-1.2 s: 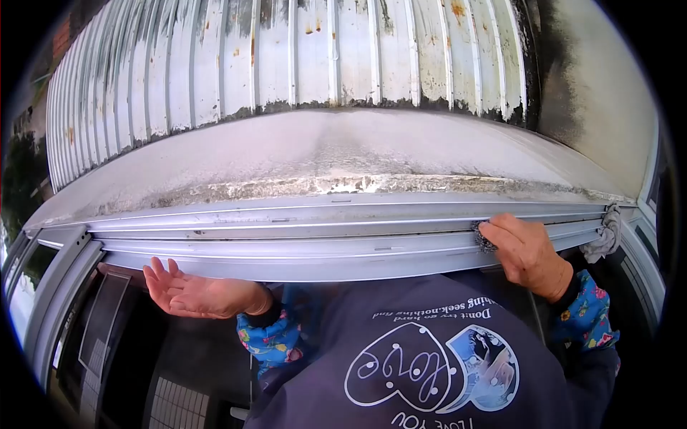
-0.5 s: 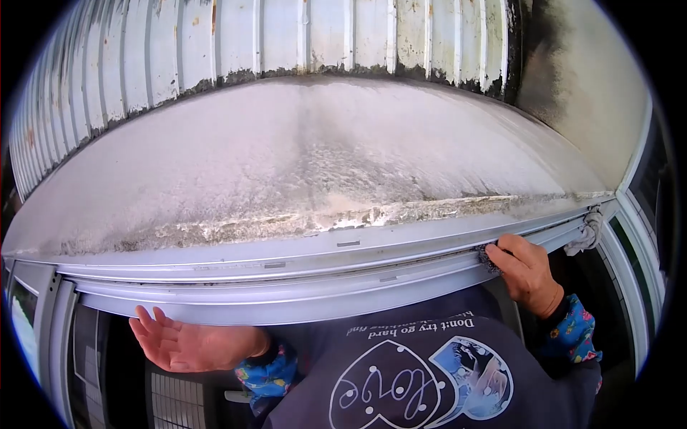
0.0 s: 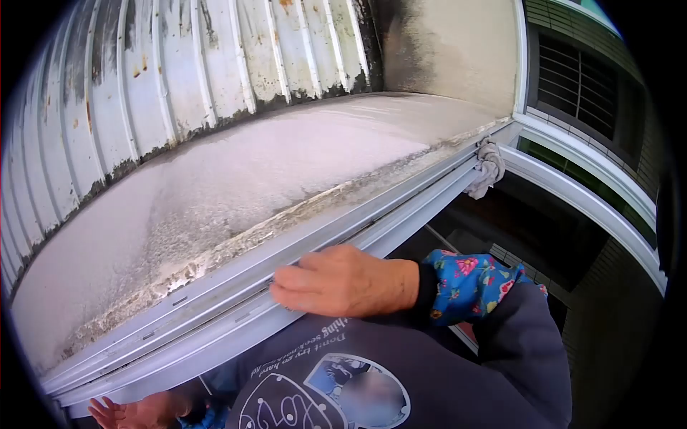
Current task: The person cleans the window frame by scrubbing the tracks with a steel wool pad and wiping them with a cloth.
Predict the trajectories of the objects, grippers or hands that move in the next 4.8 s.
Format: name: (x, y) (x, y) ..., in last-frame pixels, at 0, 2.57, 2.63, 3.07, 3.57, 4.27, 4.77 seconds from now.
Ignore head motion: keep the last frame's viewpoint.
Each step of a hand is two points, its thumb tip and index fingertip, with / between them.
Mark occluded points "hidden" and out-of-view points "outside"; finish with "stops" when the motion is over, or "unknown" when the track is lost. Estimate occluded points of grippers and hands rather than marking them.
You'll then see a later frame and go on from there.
grey steel wool pad: hidden (483, 157) (483, 157) (439, 183) (477, 158) (471, 162) (481, 153)
left hand: outside/(91, 410) (103, 417)/(88, 403) (103, 416)/(88, 403) (100, 410)/(88, 397) (102, 414)/(89, 400) (105, 416)/(90, 398) (104, 415)/(88, 393)
right hand: (310, 299)/(290, 287) (478, 158)/(482, 151) (478, 157)/(481, 151) (443, 188)/(444, 179) (473, 158)/(478, 154) (465, 167)/(471, 168) (477, 156)/(481, 157)

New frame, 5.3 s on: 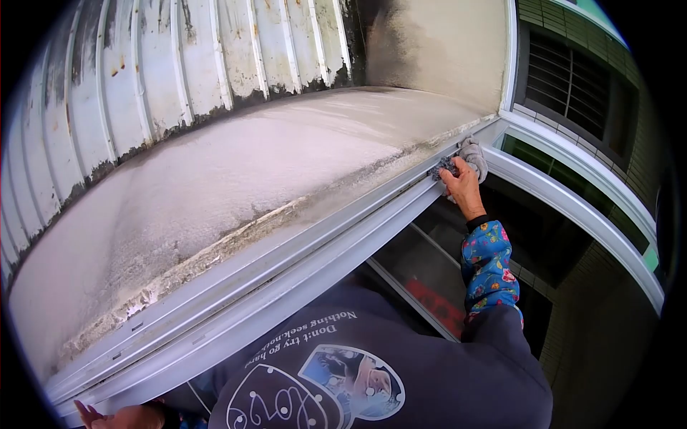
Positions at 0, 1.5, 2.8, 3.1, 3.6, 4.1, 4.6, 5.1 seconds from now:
grey steel wool pad: (443, 168) (367, 226) (283, 282) (183, 342) (199, 336) (217, 327) (145, 376) (93, 399)
right hand: (439, 172)/(442, 169) (365, 234)/(366, 222) (279, 294)/(281, 279) (190, 349)/(184, 336) (199, 346)/(193, 331) (216, 339)/(217, 325) (158, 393)/(146, 375) (109, 407)/(97, 399)

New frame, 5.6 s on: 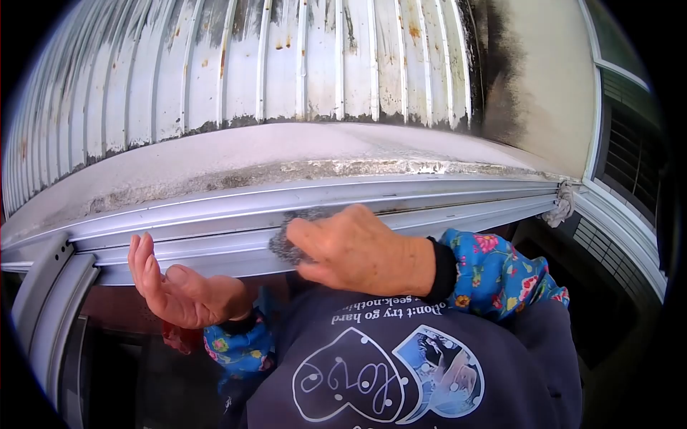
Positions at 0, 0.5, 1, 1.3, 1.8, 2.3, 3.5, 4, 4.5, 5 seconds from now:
grey steel wool pad: (292, 240) (487, 215) (474, 213) (495, 206) (492, 209) (527, 197) (503, 203) (507, 204) (464, 213) (536, 197)
left hand: (167, 274)/(144, 256) (153, 262)/(135, 240) (155, 261)/(137, 239) (154, 261)/(139, 233) (157, 245)/(145, 217) (156, 235)/(146, 207) (161, 243)/(147, 228) (161, 249)/(147, 235) (155, 244)/(144, 227) (152, 236)/(141, 221)
right hand: (307, 264)/(313, 242) (487, 222)/(492, 215) (481, 220)/(484, 214) (496, 215)/(500, 210) (495, 219)/(498, 210) (530, 204)/(531, 192) (504, 222)/(505, 209) (506, 219)/(507, 212) (471, 229)/(471, 224) (543, 208)/(538, 198)

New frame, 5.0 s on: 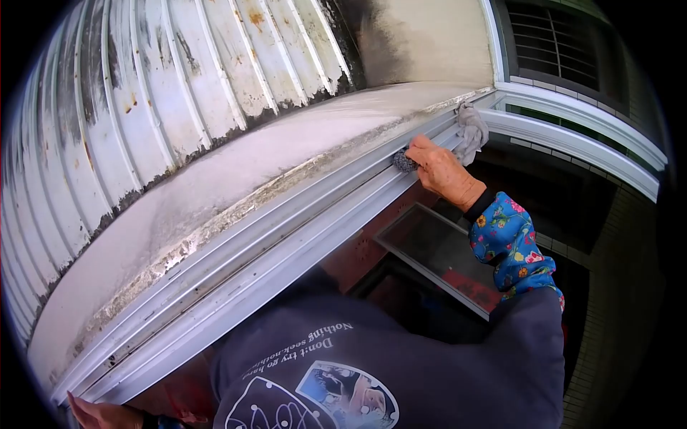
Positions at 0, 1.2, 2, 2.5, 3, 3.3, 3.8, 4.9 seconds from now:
grey steel wool pad: (405, 160) (300, 214) (443, 133) (445, 131) (448, 129) (457, 133) (453, 142) (449, 144)
right hand: (423, 169)/(409, 159) (314, 241)/(310, 237) (445, 138)/(443, 133) unknown

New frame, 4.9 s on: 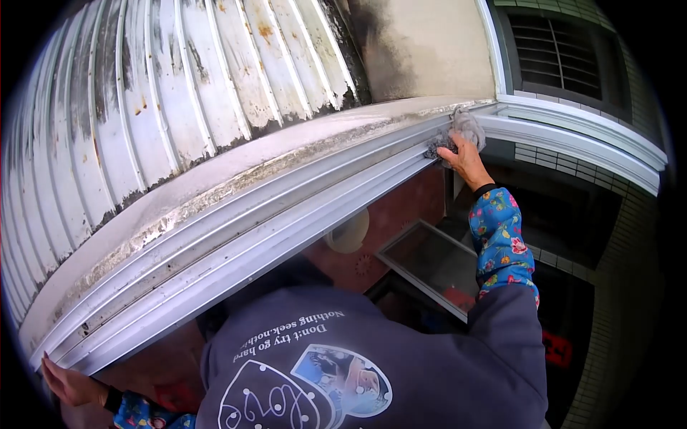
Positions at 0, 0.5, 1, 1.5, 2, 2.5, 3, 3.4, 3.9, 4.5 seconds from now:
grey steel wool pad: (441, 146) (410, 162) (445, 137) (442, 138) (445, 146) hidden hidden hidden hidden (442, 137)
right hand: (441, 148)/(448, 143) (412, 168)/(422, 161) (445, 142)/(450, 139) (444, 142)/(451, 139) (439, 134)/(450, 143) (442, 141)/(445, 136) (438, 141)/(440, 133) (437, 149)/(441, 143) (442, 140)/(443, 135) (437, 144)/(445, 140)

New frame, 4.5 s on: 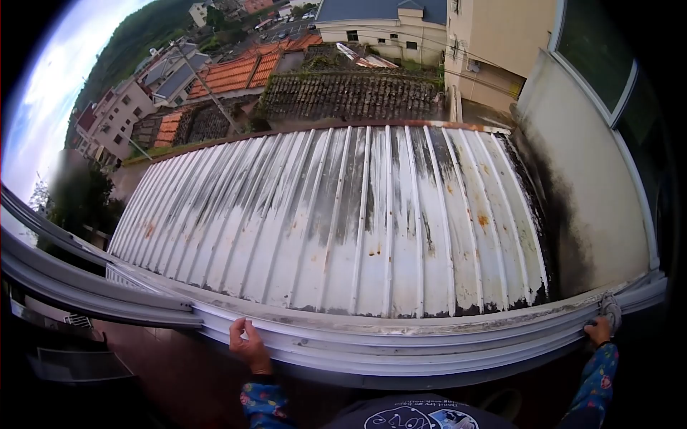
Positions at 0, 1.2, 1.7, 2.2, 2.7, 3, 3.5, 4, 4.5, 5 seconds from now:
grey steel wool pad: (591, 324) (532, 346) (573, 331) (559, 337) (444, 363) (533, 345) (444, 364) (582, 328) (400, 366) (418, 365)
right hand: (587, 331)/(594, 326) (531, 351)/(537, 346) (569, 337)/(575, 334) (552, 343)/(560, 339) (445, 370)/(458, 364) (530, 348)/(541, 348) (446, 370)/(457, 365) (578, 332)/(586, 330) (402, 372)/(416, 368) (413, 371)/(423, 368)

